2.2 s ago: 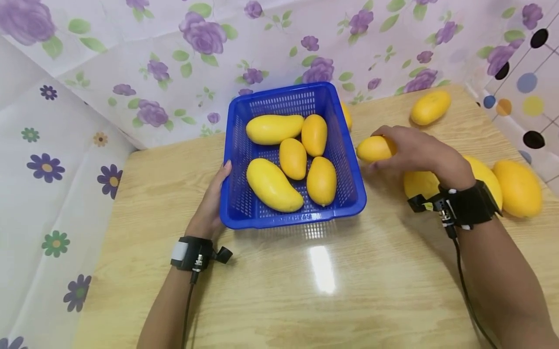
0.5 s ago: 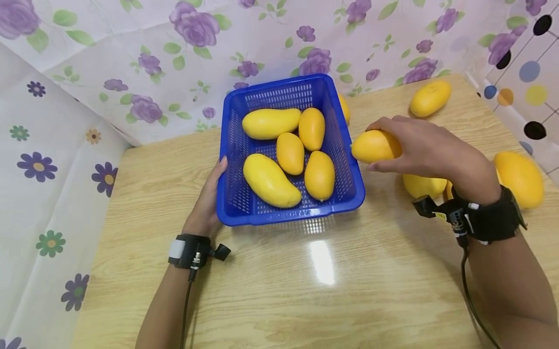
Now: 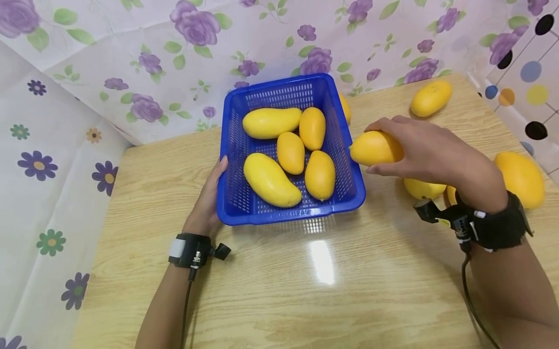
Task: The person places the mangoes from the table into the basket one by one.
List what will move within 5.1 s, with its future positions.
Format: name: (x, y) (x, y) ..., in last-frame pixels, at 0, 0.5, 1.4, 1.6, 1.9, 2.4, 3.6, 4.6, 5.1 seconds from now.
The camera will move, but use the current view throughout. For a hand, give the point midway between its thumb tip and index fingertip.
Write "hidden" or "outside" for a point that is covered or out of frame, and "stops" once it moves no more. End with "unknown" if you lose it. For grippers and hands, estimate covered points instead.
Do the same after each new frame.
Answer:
elongated orange-yellow mango: (379, 148) (376, 153) (371, 157) (371, 158) (369, 158) (369, 158) (332, 174) (312, 188) (311, 196)
right hand: (361, 152) (359, 156) (354, 161) (354, 161) (352, 162) (351, 163) (316, 176) (298, 191) (300, 191)

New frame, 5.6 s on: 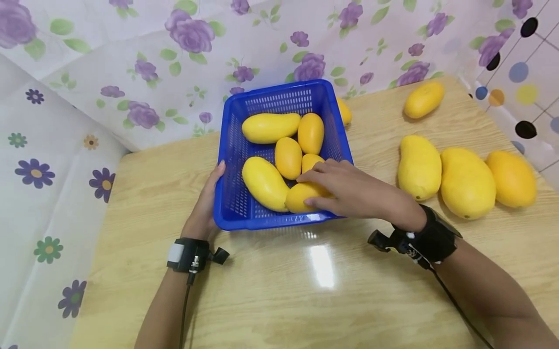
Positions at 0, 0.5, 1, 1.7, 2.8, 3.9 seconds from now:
right hand: (299, 191) (303, 183) (312, 178) (331, 176) (374, 167) (405, 159)

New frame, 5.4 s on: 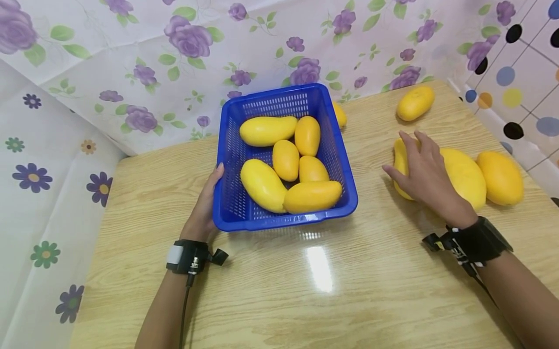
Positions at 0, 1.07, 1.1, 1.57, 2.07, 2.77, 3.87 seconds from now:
large curved yellow mango: (409, 170) (409, 169) (408, 169) (404, 168) (403, 166) (397, 168) hidden

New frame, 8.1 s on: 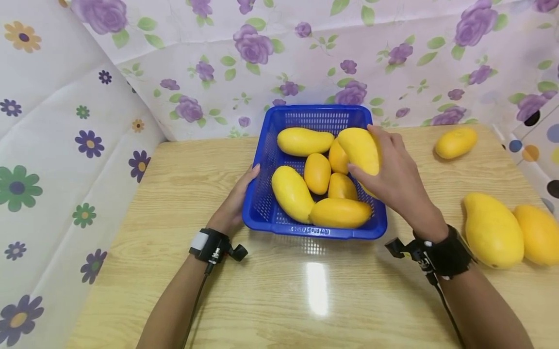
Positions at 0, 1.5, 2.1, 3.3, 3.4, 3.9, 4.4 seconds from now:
large curved yellow mango: (362, 156) (336, 162) (334, 168) (335, 168) (335, 168) (336, 169) (339, 170)
right hand: (352, 147) (327, 156) (325, 161) (324, 163) stops

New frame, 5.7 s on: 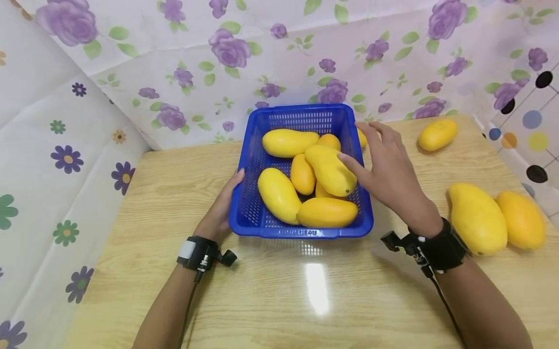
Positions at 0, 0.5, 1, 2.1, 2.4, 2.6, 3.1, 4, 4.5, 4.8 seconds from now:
right hand: (343, 143) (370, 137) (380, 127) (415, 119) (414, 120) (411, 121) (416, 123) (417, 132) (422, 131) (422, 132)

